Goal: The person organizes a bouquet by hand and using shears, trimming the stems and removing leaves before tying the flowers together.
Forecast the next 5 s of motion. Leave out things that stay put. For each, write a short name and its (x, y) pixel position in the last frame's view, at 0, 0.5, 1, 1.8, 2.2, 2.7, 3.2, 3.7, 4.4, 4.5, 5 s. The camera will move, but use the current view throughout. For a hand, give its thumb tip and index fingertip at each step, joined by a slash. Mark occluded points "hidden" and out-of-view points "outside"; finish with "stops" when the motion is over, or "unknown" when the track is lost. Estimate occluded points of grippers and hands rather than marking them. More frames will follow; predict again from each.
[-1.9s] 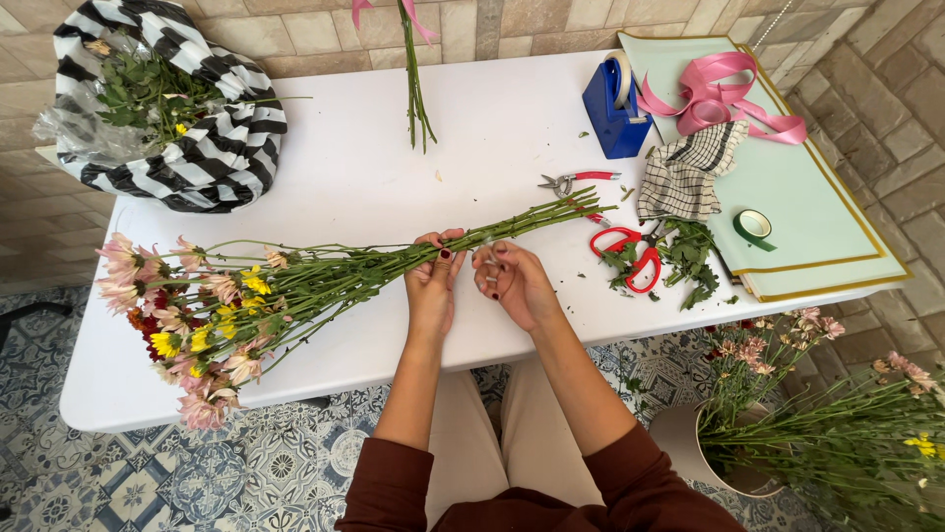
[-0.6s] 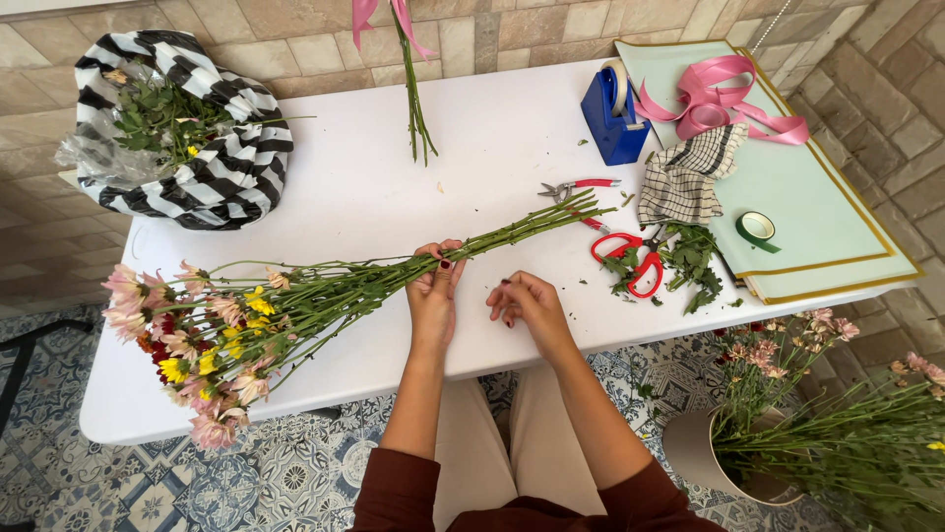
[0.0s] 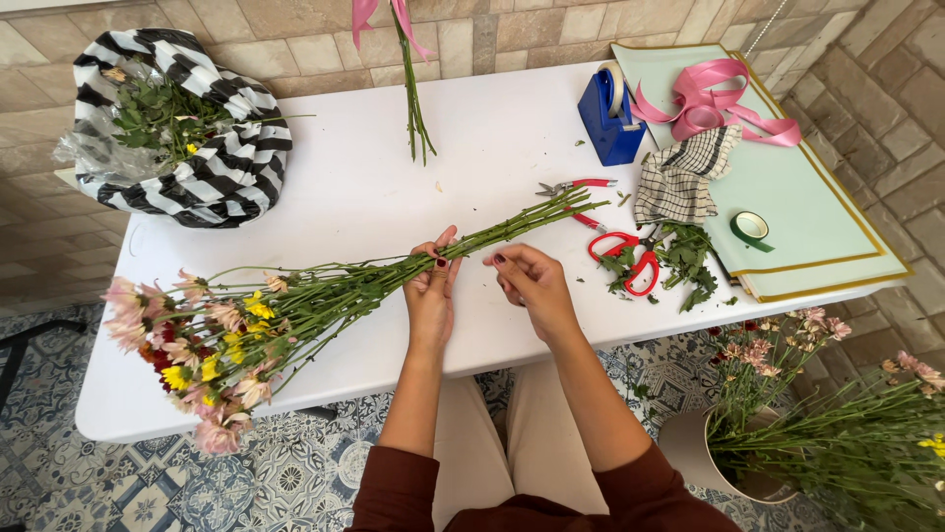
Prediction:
bouquet of pink, yellow and orange flowers: (328, 294) (327, 289) (332, 288) (335, 288) (333, 291) (336, 287) (336, 290) (353, 280) (381, 271) stops
left hand: (443, 254)/(437, 258) (448, 254)/(440, 261) (445, 254)/(440, 261) (441, 255)/(436, 259) (441, 253)/(435, 255) (439, 257)/(435, 257) (444, 267)/(438, 268) (449, 272)/(440, 272) (456, 280)/(450, 281) (456, 281)/(451, 281) (449, 280)/(444, 282)
right hand: (497, 257)/(490, 260) (489, 266)/(481, 269) (486, 265)/(478, 267) (475, 271)/(467, 277) (473, 261)/(467, 277) (474, 263)/(467, 261) (480, 257)/(473, 242) (486, 250)/(473, 244) (512, 260)/(500, 253) (521, 259)/(503, 261) (532, 238)/(496, 247)

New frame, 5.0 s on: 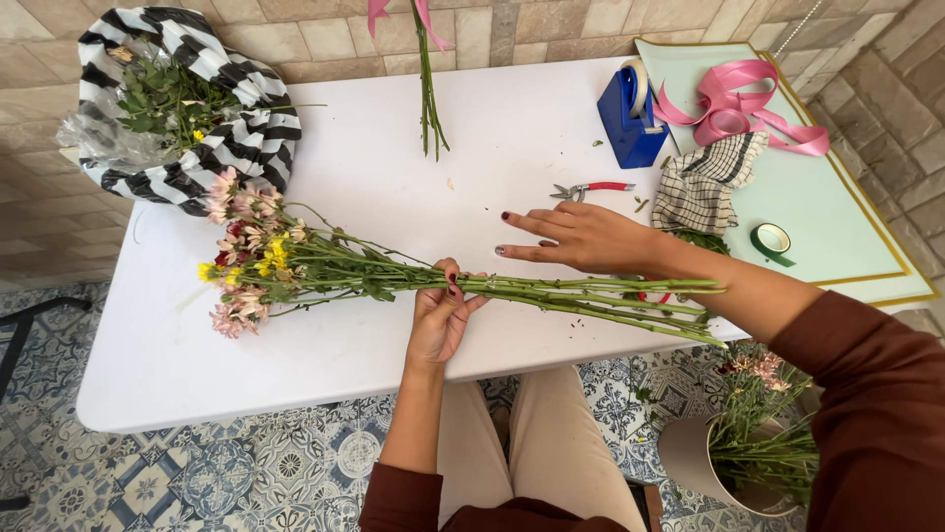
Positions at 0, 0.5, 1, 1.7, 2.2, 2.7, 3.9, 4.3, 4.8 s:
bouquet of pink, yellow and orange flowers: (381, 273) (382, 274) (390, 294) (383, 296) (385, 299) (376, 288) (403, 280) (368, 307) (354, 327)
strip of clear adhesive tape: (484, 272) (491, 289) (495, 319) (503, 311) (492, 318) (486, 318) (494, 304) (500, 291) (498, 300)
left hand: (455, 281)/(449, 283) (463, 288)/(457, 289) (472, 321)/(464, 322) (484, 322)/(475, 324) (479, 323)/(469, 324) (474, 318)/(465, 320) (483, 308)/(482, 303) (483, 311)/(460, 291) (489, 298)/(468, 285)
right hand: (543, 243)/(505, 251) (552, 227)/(546, 247) (521, 295)/(515, 292) (522, 277)/(521, 274) (494, 307)/(491, 309) (485, 331)/(473, 344) (501, 301)/(496, 296) (502, 277)/(496, 277) (514, 278)/(494, 281)

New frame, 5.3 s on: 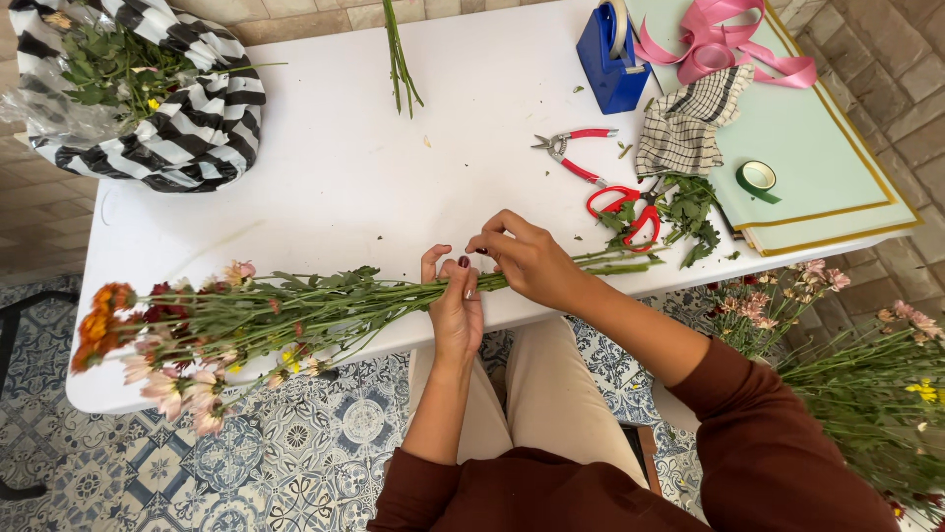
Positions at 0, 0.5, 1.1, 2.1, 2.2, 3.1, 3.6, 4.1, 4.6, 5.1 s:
strip of clear adhesive tape: (478, 263) (472, 256) (470, 240) (480, 244) (480, 244) (478, 253) (478, 255) (475, 255) (477, 267) (479, 277)
left hand: (462, 259)/(446, 249) (451, 262)/(444, 252) (468, 249)/(461, 231) (475, 251)/(475, 247) (475, 250)/(474, 247) (467, 255)/(469, 256) stops
right hand: (489, 245)/(474, 251) (486, 236)/(468, 242) (488, 229)/(470, 231) (481, 233)/(480, 228) (480, 233)/(480, 229) (481, 253)/(477, 234) (479, 247)/(473, 232) (484, 247)/(474, 239) (492, 269)/(505, 254) (496, 301)/(512, 301)

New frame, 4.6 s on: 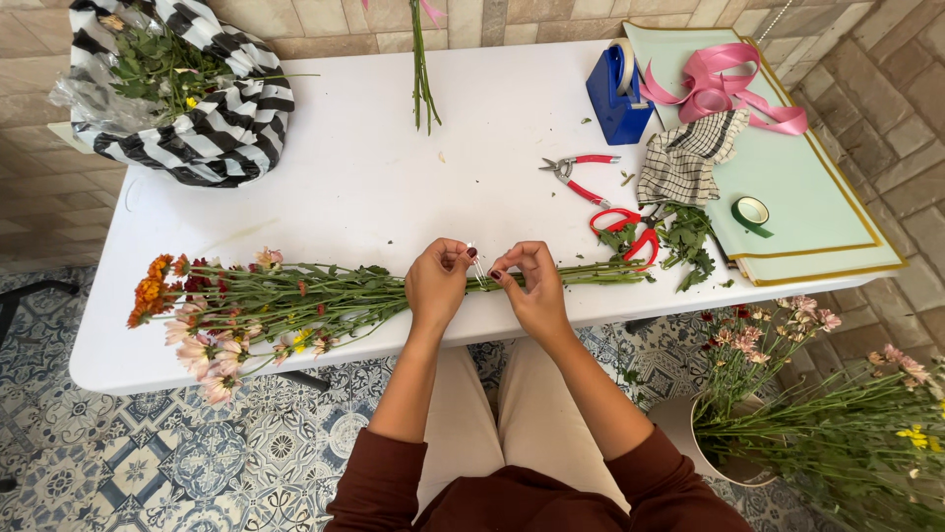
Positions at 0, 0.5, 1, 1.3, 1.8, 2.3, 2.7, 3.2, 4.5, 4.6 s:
bouquet of pink, yellow and orange flowers: (343, 297) (343, 297) (343, 297) (339, 282) (338, 279) (341, 287) (342, 289) (335, 304) (352, 359) (353, 362)
strip of clear adhesive tape: (480, 269) (481, 279) (487, 277) (483, 268) (476, 254) (479, 266) (485, 262) (483, 262) (479, 313) (482, 314)
left hand: (468, 252)/(467, 259) (470, 249)/(469, 257) (477, 250)/(478, 249) (470, 233)/(470, 234) (458, 218)/(458, 218) (464, 235)/(464, 235) (480, 240)/(479, 243) (482, 240)/(484, 242) (466, 307)/(467, 311) (469, 307)/(470, 313)
right hand: (494, 272)/(508, 259) (496, 303)/(512, 303) (499, 300)/(520, 304) (499, 290)/(516, 307) (502, 271)/(493, 269) (492, 271)/(498, 247) (509, 289)/(511, 283) (509, 282)/(502, 271) (511, 296)/(504, 284) (509, 300)/(504, 283)

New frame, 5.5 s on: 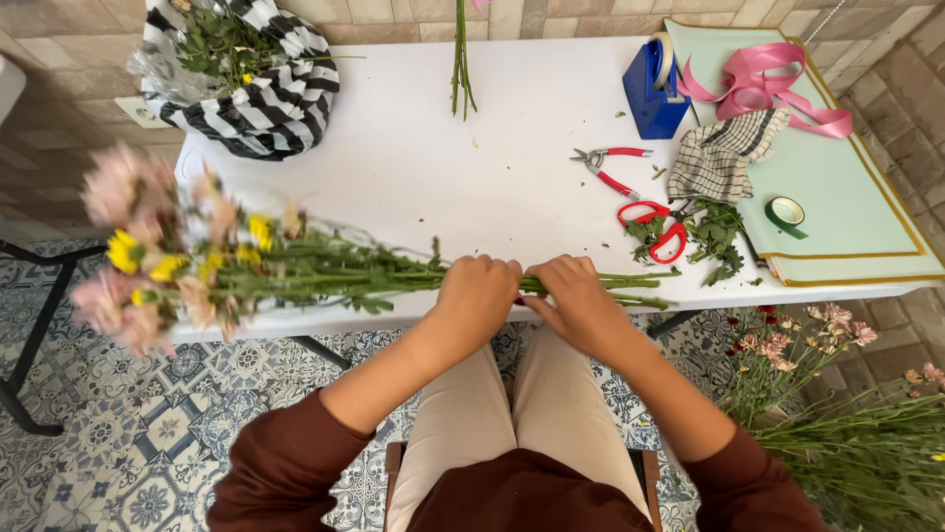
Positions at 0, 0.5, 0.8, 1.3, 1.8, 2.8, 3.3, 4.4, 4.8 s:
bouquet of pink, yellow and orange flowers: (332, 269) (378, 91) (364, 104) (400, 137) (428, 178) (451, 172) (462, 175) (482, 174) (475, 171)
left hand: (499, 287)/(498, 285) (415, 190)/(381, 179) (409, 151)/(372, 116) (414, 164)/(383, 141) (412, 213)/(407, 191) (462, 225)/(444, 203) (454, 229)/(441, 211) (439, 220)/(427, 202) (459, 212)/(444, 179)
right hand: (531, 297)/(527, 277) (528, 220)/(528, 217) (492, 252)/(483, 251) (483, 284)/(478, 280) (482, 317)/(477, 318) (471, 243)/(469, 227) (467, 254)/(477, 235) (513, 244)/(517, 219) (492, 241)/(491, 213)

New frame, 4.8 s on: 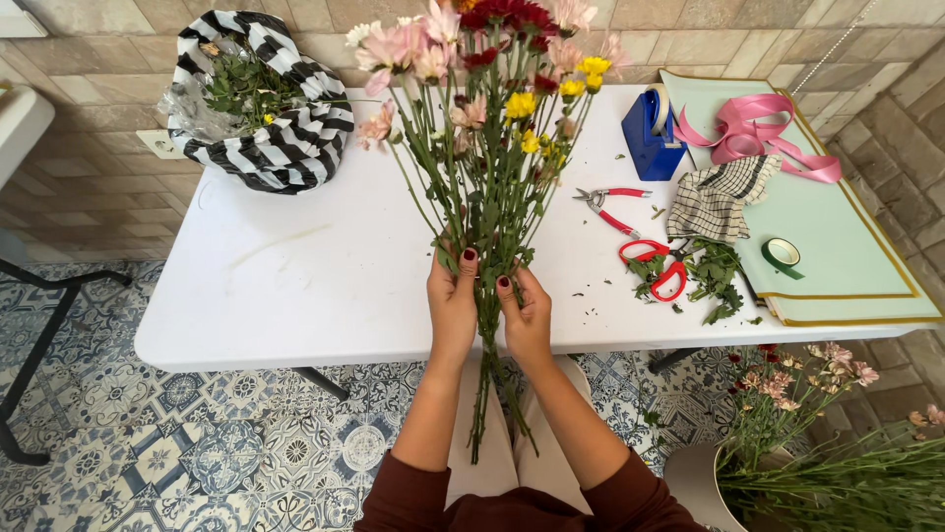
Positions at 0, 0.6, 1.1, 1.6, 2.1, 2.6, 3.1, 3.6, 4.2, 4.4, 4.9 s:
bouquet of pink, yellow and orange flowers: (487, 210) (450, 206) (380, 198) (415, 150) (494, 127) (525, 111) (502, 119) (418, 197) (419, 218) (401, 243) (401, 244)
left hand: (472, 249)/(458, 217) (434, 253)/(439, 231) (442, 241)/(411, 204) (406, 280)/(348, 267) (624, 266)/(595, 234) (549, 284)/(498, 254) (519, 255)/(479, 221) (622, 324)/(621, 290) (598, 307)/(597, 305) (575, 302)/(579, 301) (563, 297)/(579, 295)
right hand: (502, 276)/(501, 249) (477, 322)/(478, 321) (521, 253)/(516, 225) (528, 198)/(523, 186) (578, 188)/(570, 184) (610, 189)/(605, 181) (597, 195)/(591, 185) (514, 216)/(505, 198) (511, 228)/(502, 214) (489, 244)/(476, 227) (712, 207)/(720, 191)

